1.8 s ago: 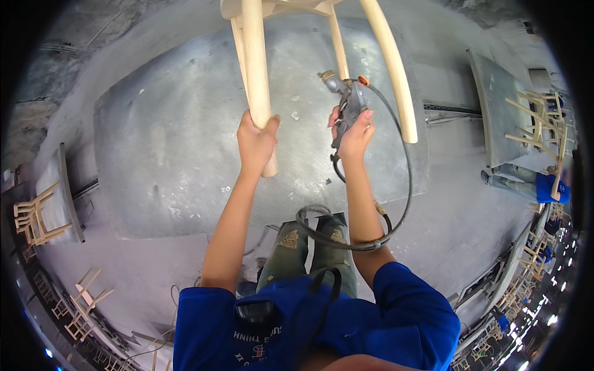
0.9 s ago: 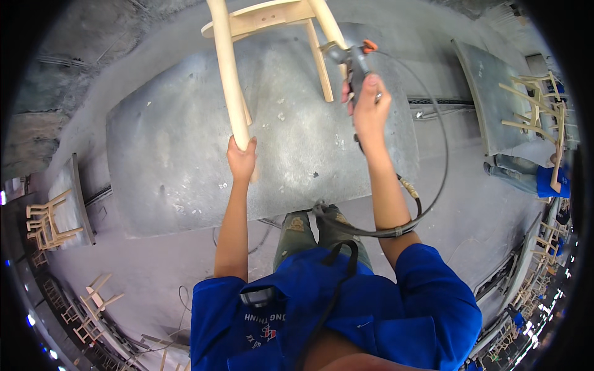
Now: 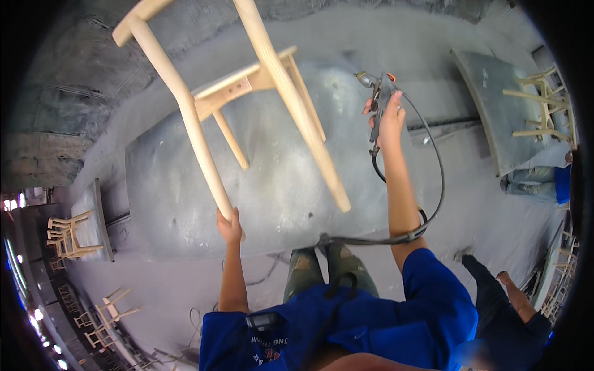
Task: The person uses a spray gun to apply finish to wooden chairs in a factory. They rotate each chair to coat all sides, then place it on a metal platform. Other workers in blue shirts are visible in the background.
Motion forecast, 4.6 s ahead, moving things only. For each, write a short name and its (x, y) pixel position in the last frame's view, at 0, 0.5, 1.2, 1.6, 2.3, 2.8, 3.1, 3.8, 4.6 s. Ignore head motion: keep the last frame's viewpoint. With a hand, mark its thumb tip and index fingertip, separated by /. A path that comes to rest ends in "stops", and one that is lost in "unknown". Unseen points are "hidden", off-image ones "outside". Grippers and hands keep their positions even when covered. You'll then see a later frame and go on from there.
light wooden chair: (239, 83) (237, 85) (244, 94) (242, 105) (275, 99) (272, 121) stops
grey spray gun: (381, 97) (348, 64) hidden (404, 299) outside (396, 261) (370, 292) (300, 288) outside
black spray hose: (353, 241) (321, 283) (268, 339) (285, 339) outside (284, 333) (267, 347) (238, 351) outside
left hand: (235, 208)/(228, 208) (245, 212)/(236, 214) (262, 230)/(252, 223) (242, 226)/(231, 211) (272, 224)/(260, 201) (254, 319)/(249, 309) (236, 339)/(229, 311) (200, 351)/(193, 327) outside/(193, 359)
right hand: (403, 92)/(374, 96) (372, 79)/(344, 41) unknown

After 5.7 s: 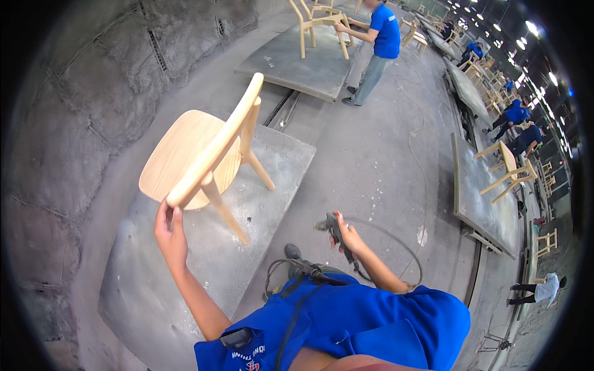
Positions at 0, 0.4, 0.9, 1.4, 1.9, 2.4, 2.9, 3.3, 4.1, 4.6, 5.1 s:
light wooden chair: (193, 156) (214, 194) (205, 187) (210, 210) stops
grey spray gun: (335, 230) (351, 204) (365, 174) (374, 193) (321, 214) (334, 219) (305, 289) (354, 225) (374, 220) (373, 167) (353, 120)
black spray hose: (320, 275) (337, 259) (347, 255) (354, 282) (319, 303) (317, 324) (323, 338) (372, 294) (357, 272) (390, 202) (375, 145)
left hand: (175, 208)/(168, 196) (277, 244)/(254, 231) (270, 143)/(246, 125) (320, 278)/(316, 276) (298, 322)/(286, 319) (300, 329)/(288, 320) (311, 343)/(298, 334) (360, 305)/(344, 296) (327, 252)/(329, 263) (366, 192)/(368, 203) (351, 150)/(355, 158)
right hand: (341, 214)/(331, 215) (356, 194)/(344, 212) (369, 171)/(359, 187) (402, 181)/(356, 190) (332, 201)/(317, 212) (347, 213)/(329, 222) (311, 282)/(303, 295) (366, 205)/(344, 227) (369, 216)/(366, 219) (369, 166)/(369, 170) (349, 121)/(348, 125)

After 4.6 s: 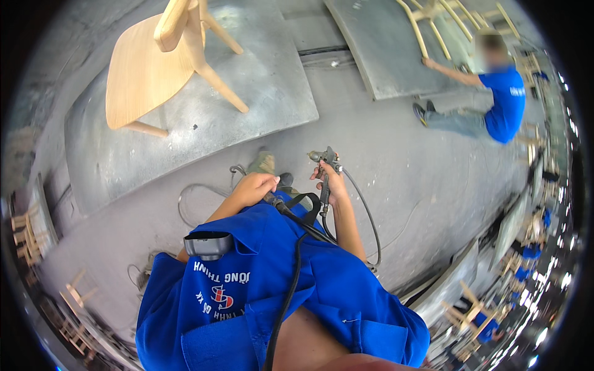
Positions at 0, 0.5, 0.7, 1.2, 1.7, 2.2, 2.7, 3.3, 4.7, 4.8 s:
grey spray gun: (327, 167) (373, 104) (391, 93) (384, 71) (348, 42) (324, 49) (332, 47) (303, 47) (219, 117) (206, 120)
black spray hose: (292, 216) (359, 151) (377, 138) (383, 111) (340, 81) (320, 79) (339, 91) (334, 100) (268, 187) (248, 195)
left hand: (277, 180)/(270, 191) (321, 124)/(320, 137) (336, 118)/(335, 130) (349, 98)/(350, 110) (298, 69)/(301, 83) (285, 67)/(289, 81) (295, 86)/(303, 98) (288, 98)/(296, 110) (224, 230)/(239, 217) (203, 242)/(218, 229)
right hand: (322, 161)/(319, 164) (366, 99)/(363, 102) (381, 83)/(379, 87) (376, 63)/(375, 68) (339, 36)/(339, 41) (317, 45)/(317, 51) (324, 46)/(325, 51) (294, 45)/(296, 50) (211, 125)/(217, 125) (200, 130)/(207, 128)

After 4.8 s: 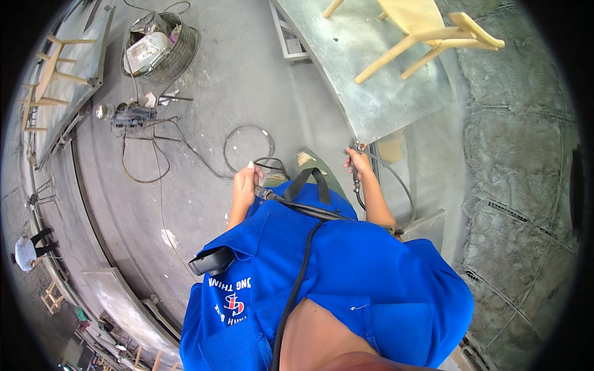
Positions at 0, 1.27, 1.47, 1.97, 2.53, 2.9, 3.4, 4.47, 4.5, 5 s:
light wooden chair: (413, 20) (413, 20) (413, 20) (413, 20) (413, 20) (385, 1) (386, 14) outside outside outside
grey spray gun: (355, 156) outside outside outside outside outside outside outside outside outside
black spray hose: (288, 203) outside outside outside outside outside outside outside outside outside
left hand: (250, 162)/(260, 176) outside outside outside outside outside outside outside outside outside
right hand: (347, 150)/(347, 154) outside outside outside outside outside outside outside outside outside

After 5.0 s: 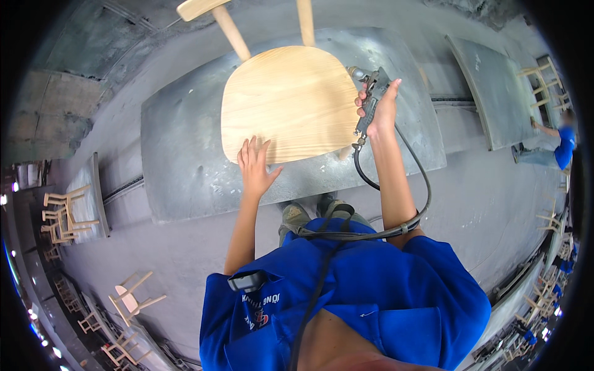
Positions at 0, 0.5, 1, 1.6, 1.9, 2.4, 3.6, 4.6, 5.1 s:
light wooden chair: (290, 104) (280, 107) (282, 106) (283, 109) (285, 105) (292, 63) (271, 45) (310, 107) (306, 122)
grey spray gun: (373, 93) (294, 99) (303, 9) (186, 14) (308, 122) (397, 177) (309, 91) (415, 118) (310, 117)
black spray hose: (329, 236) (286, 237) (250, 214) (199, 219) (226, 231) (303, 235) (284, 199) (321, 231) (285, 251)
left hand: (278, 166)/(268, 142) (257, 165)/(255, 139) (261, 168)/(259, 145) (261, 164)/(264, 149) (260, 158)/(271, 149) (262, 101)/(271, 80) (256, 47)/(249, 38) (291, 165)/(298, 147) (251, 225)/(247, 221)
right hand: (401, 78)/(365, 83) (317, 76)/(286, 94) outside/(305, 22) outside/(193, 10) (327, 118)/(308, 108) (420, 181)/(394, 172) (328, 87)/(304, 91) (405, 112)/(400, 121) (309, 107)/(310, 121)

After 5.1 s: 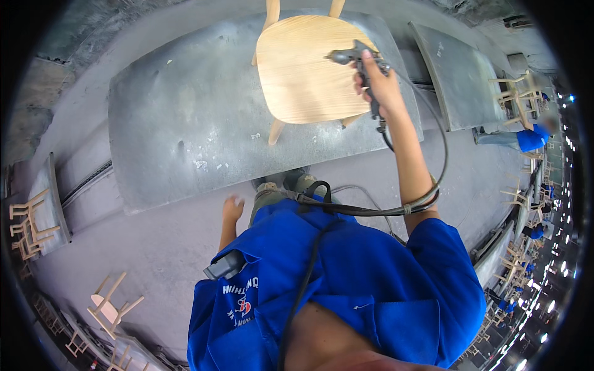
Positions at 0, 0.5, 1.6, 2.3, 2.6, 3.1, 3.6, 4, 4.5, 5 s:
grey spray gun: (364, 63) (353, 106) (401, 162) (374, 186) (322, 182) (332, 198) (303, 180) (271, 178) (302, 190) (210, 228)
black spray hose: (329, 206) (305, 234) (344, 249) (316, 262) (300, 256) (321, 239) (270, 205) (245, 198) (277, 232) (226, 274)
left hand: (243, 201)/(237, 197) (224, 218)/(221, 221) (256, 227)/(255, 226) (232, 243)/(230, 240) (233, 230)/(232, 227) (226, 243)/(222, 240) (190, 258)/(187, 256) (197, 252)/(195, 252) (225, 255)/(225, 254) (212, 276)/(212, 259)
right hand: (368, 53)/(359, 68) (358, 99)/(351, 114) (397, 164)/(392, 176) (390, 181)/(368, 180) (339, 173)/(320, 178) (339, 184)/(329, 193) (300, 166)/(296, 177) (266, 164)/(265, 175) (296, 178)/(295, 187) (203, 238)/(212, 230)

